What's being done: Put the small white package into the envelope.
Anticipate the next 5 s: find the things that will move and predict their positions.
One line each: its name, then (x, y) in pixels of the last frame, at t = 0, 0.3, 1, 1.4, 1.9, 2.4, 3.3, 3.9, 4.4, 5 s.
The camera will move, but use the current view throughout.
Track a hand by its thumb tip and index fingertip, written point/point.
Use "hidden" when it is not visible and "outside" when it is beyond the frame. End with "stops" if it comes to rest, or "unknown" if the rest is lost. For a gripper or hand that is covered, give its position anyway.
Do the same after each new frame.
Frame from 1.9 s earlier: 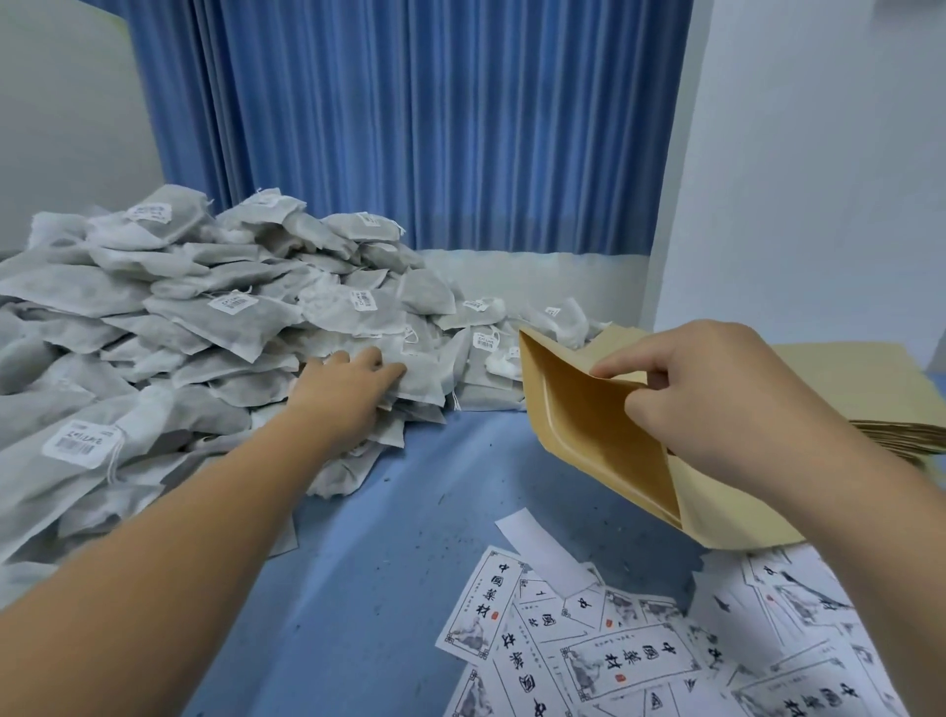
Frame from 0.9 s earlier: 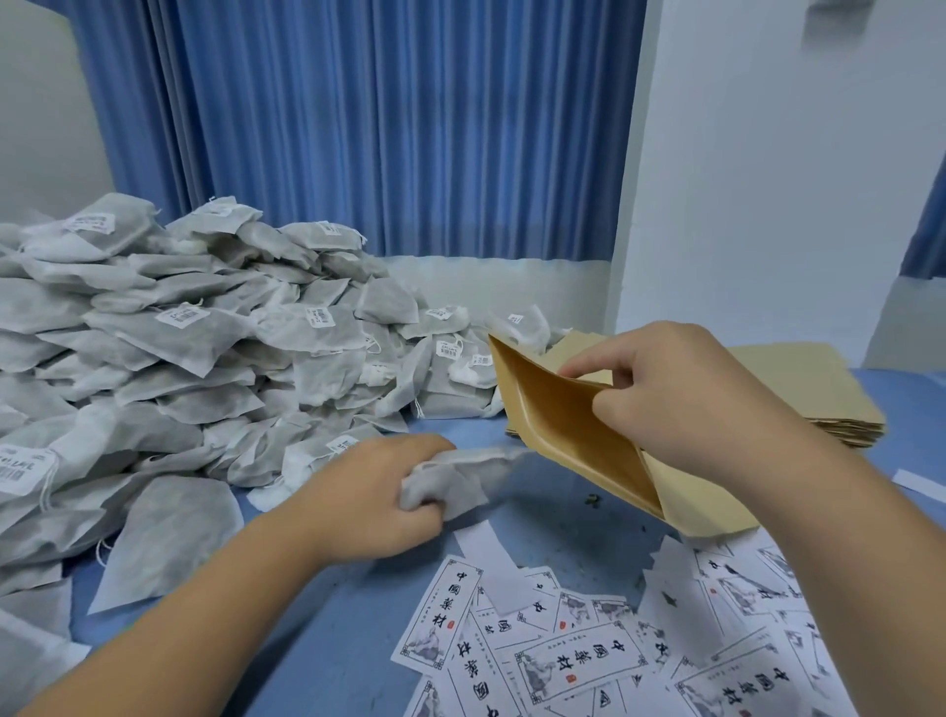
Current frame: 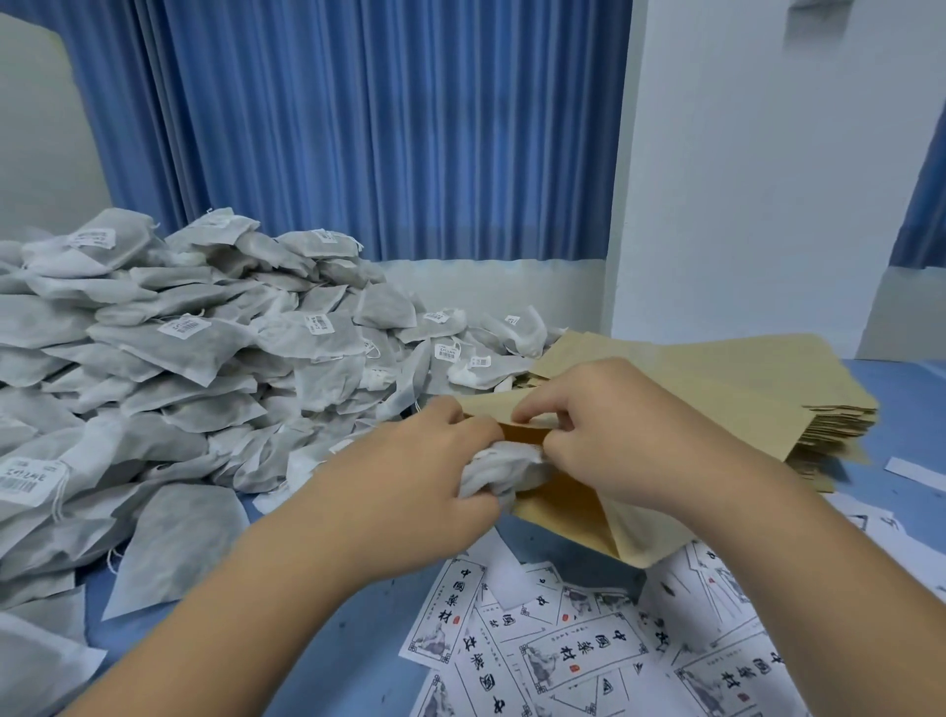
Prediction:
kraft paper envelope: (695, 421) (699, 418) (695, 405) (654, 381) (678, 393) (677, 390) (685, 398) (683, 388) (714, 394) (555, 389)
small white sachet: (503, 470) (533, 471) (536, 453) (561, 477) (550, 483) (553, 481) (559, 482) (563, 481) (594, 481) hidden
small white sachet: (313, 461) (313, 461) (313, 461) (313, 461) (355, 465) (401, 479) (402, 520) (398, 480) (510, 449) (545, 482)
left hand: (498, 480)/(505, 450) (509, 472)/(506, 431) (500, 451)/(505, 428) (550, 490)/(553, 487) (345, 488)/(334, 466) (372, 487)/(367, 481) (417, 514)/(377, 500) (408, 463)/(390, 413) (505, 475)/(490, 425) (568, 471)/(551, 452)
right hand: (550, 430)/(492, 414) (552, 421)/(497, 410) (562, 406)/(508, 395) (542, 412)/(493, 406) (565, 414)/(519, 412) (573, 413)/(525, 412) (572, 409)/(526, 409) (574, 408)/(530, 407) (580, 405)/(545, 398) (556, 392)/(517, 390)

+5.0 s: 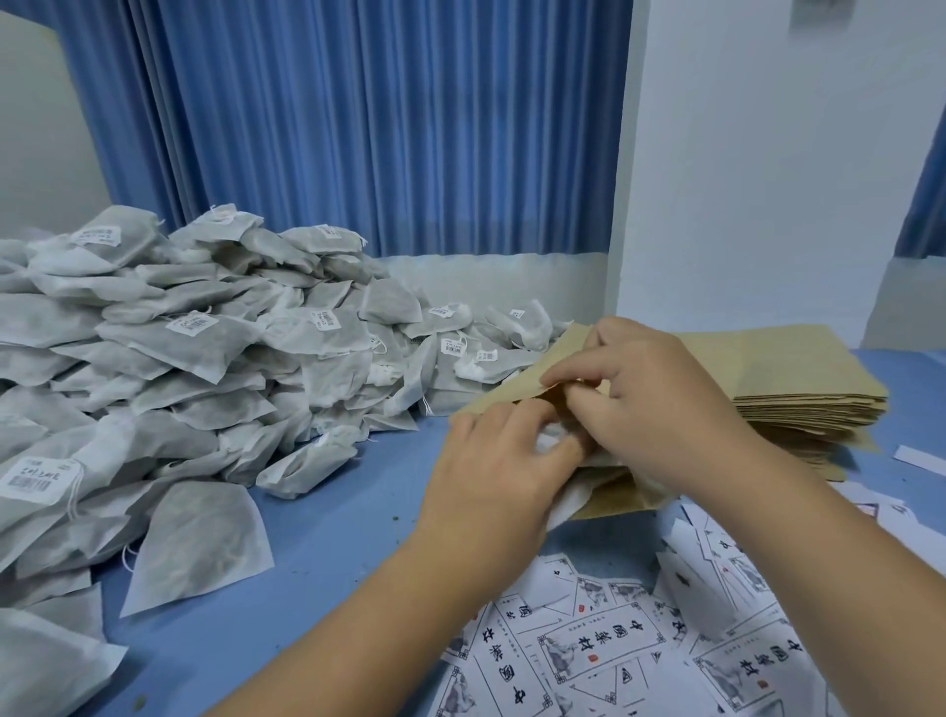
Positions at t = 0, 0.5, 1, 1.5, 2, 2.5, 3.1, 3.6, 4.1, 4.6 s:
kraft paper envelope: (569, 381) (566, 382) (551, 360) (542, 343) (535, 351) (540, 405) (551, 393) (565, 388) (577, 369) (594, 376)
small white sachet: hidden hidden hidden hidden hidden (551, 446) (566, 437) (575, 442) (588, 450) (600, 458)
small white sachet: (566, 473) (559, 438) (554, 434) (548, 424) (541, 414) (534, 403) (552, 397) hidden hidden hidden
small white sachet: (310, 463) (310, 463) (310, 463) (310, 463) (310, 463) (365, 459) (426, 455) (549, 446) (675, 447) (632, 410)
left hand: (583, 463)/(565, 444) (540, 476)/(553, 430) (512, 483)/(529, 444) (563, 454)/(556, 435) (579, 413)/(582, 380) (365, 464)/(358, 432) (420, 469)/(432, 419) (523, 439)/(538, 420) (610, 431)/(624, 435) (569, 380)/(571, 338)
right hand: (569, 384)/(531, 382) (578, 373)/(542, 367) (557, 365)/(524, 368) (564, 337)/(528, 334) (591, 340)/(557, 336) (564, 372)/(535, 373) (581, 364)/(550, 368) (575, 370)/(544, 376) (607, 357)/(573, 364) (620, 341)/(583, 342)

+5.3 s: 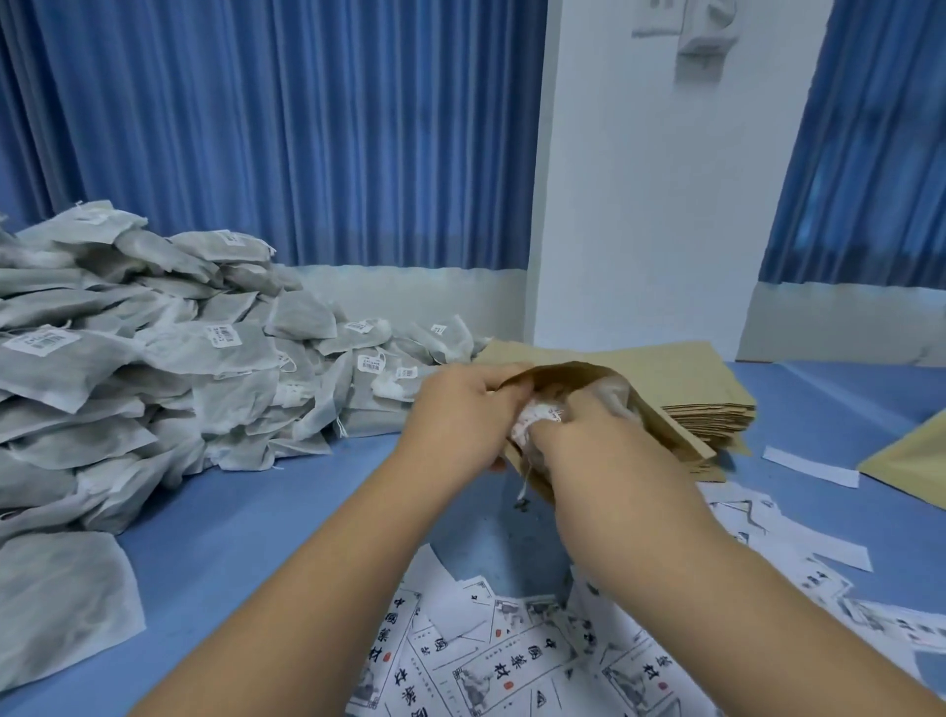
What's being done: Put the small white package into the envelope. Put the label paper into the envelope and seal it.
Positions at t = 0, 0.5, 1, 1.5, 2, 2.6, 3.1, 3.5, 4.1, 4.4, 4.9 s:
kraft paper envelope: (584, 387) (601, 360) (583, 363) (598, 371) (571, 345) (594, 362) (588, 397) (592, 406) (610, 427) stops
small white sachet: (541, 424) (573, 397) (566, 389) (559, 379) (563, 374) (567, 368) (566, 379) (572, 392) (589, 415) (591, 415) (596, 420)
printed label paper: hidden hidden hidden hidden hidden hidden hidden (586, 607) (586, 607) (602, 611) (601, 574)
left hand: (526, 379)/(558, 378) (551, 368)/(585, 351) (558, 369)/(582, 343) (524, 353)/(554, 329) (544, 351)/(577, 323) (526, 349)/(565, 321) (514, 360)/(537, 329) (518, 366)/(542, 336) (531, 378)/(565, 352) (534, 378)/(561, 350) (542, 381)/(571, 348)
right hand: (568, 481)/(528, 449) (590, 452)/(553, 403) (581, 445)/(544, 427) (607, 437)/(574, 436) (574, 409)/(550, 400) (588, 429)/(537, 406) (601, 573)/(556, 560) (601, 569)/(552, 559) (597, 586)/(557, 571) (591, 583)/(569, 587) (642, 522)/(637, 529)

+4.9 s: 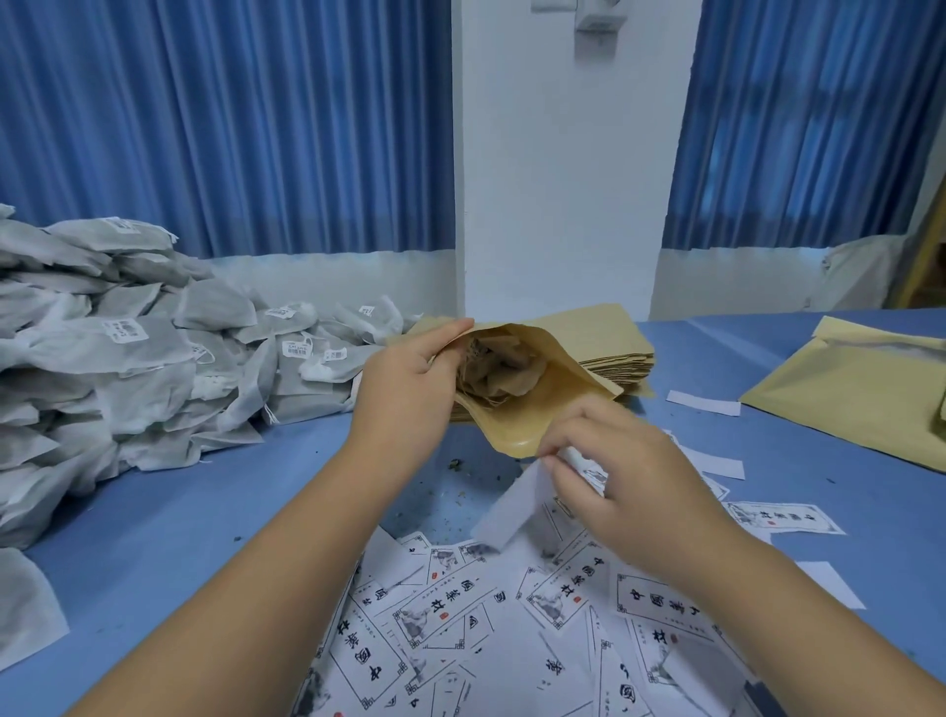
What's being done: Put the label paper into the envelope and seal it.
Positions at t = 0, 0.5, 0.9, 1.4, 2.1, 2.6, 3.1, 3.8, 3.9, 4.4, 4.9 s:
kraft paper envelope: (520, 380) (511, 373) (512, 352) (510, 348) (518, 357) (347, 431) (294, 528) (291, 547) (294, 541) (293, 541) (307, 522)
small white sachet: (498, 370) (503, 377) hidden hidden (504, 358) (380, 433) hidden hidden hidden hidden hidden
printed label paper: (514, 506) (548, 382) hidden hidden (515, 402) (376, 494) (343, 623) hidden hidden hidden hidden
left hand: (455, 343)/(478, 310) (483, 349)/(499, 319) (496, 354)/(507, 331) (502, 353)/(511, 332) (459, 342)/(492, 308) (251, 477)/(304, 406) (269, 704)/(338, 575) (350, 716)/outside outside/(361, 707) (306, 716)/(353, 645) (266, 714)/(274, 656)
right hand: (548, 456)/(543, 463) (598, 413)/(593, 412) (522, 431)/(501, 432) (508, 412)/(503, 415) (550, 443)/(544, 401) (457, 517)/(447, 510) (445, 628)/(423, 635) (441, 631)/(432, 625) (439, 633)/(426, 638) (437, 618)/(423, 605) (444, 590)/(424, 607)

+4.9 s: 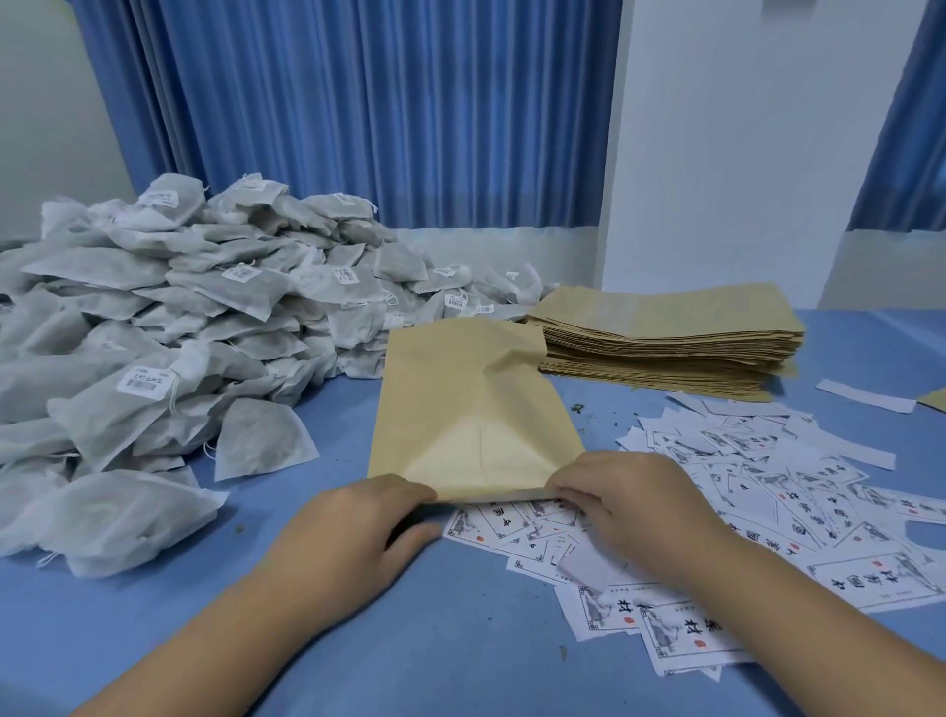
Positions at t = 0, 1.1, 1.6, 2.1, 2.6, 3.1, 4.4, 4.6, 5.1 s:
kraft paper envelope: (470, 411) (472, 420) (478, 427) (485, 425) (485, 418) (491, 418) (491, 406) (511, 374) outside
left hand: (442, 515)/(444, 490) (366, 486)/(365, 497) (388, 506)/(390, 512) (415, 525)/(423, 509) (464, 516)/(467, 509) (475, 512)/(474, 505) (380, 470)/(378, 445) (413, 448)/(425, 430) (782, 382)/(787, 397)
right hand: (562, 484)/(545, 493) (602, 488)/(590, 481) (589, 495)/(570, 491) (586, 491)/(568, 497) (565, 491)/(561, 496) (575, 498)/(563, 495) (563, 485)/(582, 379) (607, 473)/(635, 365) outside

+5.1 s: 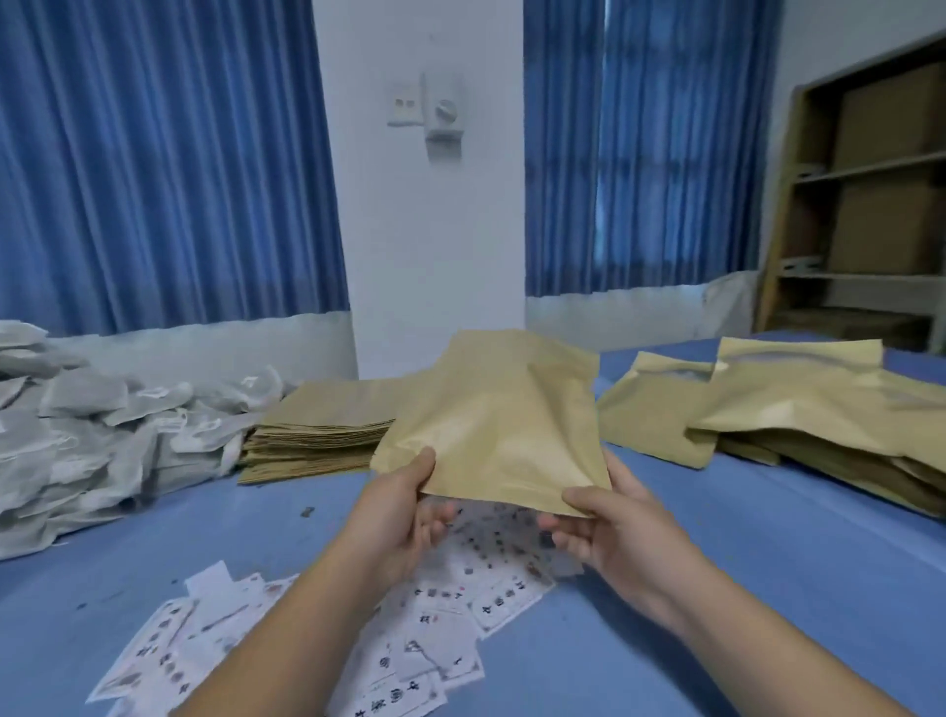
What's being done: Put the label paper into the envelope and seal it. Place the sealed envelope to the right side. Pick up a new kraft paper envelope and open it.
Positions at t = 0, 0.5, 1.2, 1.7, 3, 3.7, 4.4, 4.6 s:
kraft paper envelope: (503, 421) (869, 301) outside hidden hidden hidden hidden hidden
kraft paper envelope: (340, 402) (340, 402) (340, 402) (340, 402) (280, 418) (279, 433) (269, 440) (259, 434)
left hand: (434, 454)/(443, 463) (731, 344)/(735, 355) (584, 422)/(593, 420) (265, 469)/(283, 466) (268, 455)/(295, 469) (185, 441)/(255, 448) (216, 446)/(263, 455) (224, 447)/(259, 447)
right hand: (559, 499)/(554, 449) (884, 383)/(894, 357) (647, 429)/(651, 431) (416, 445)/(410, 438) (279, 467)/(271, 468) (303, 469)/(283, 451) (220, 479)/(227, 465) (224, 467)/(225, 462)

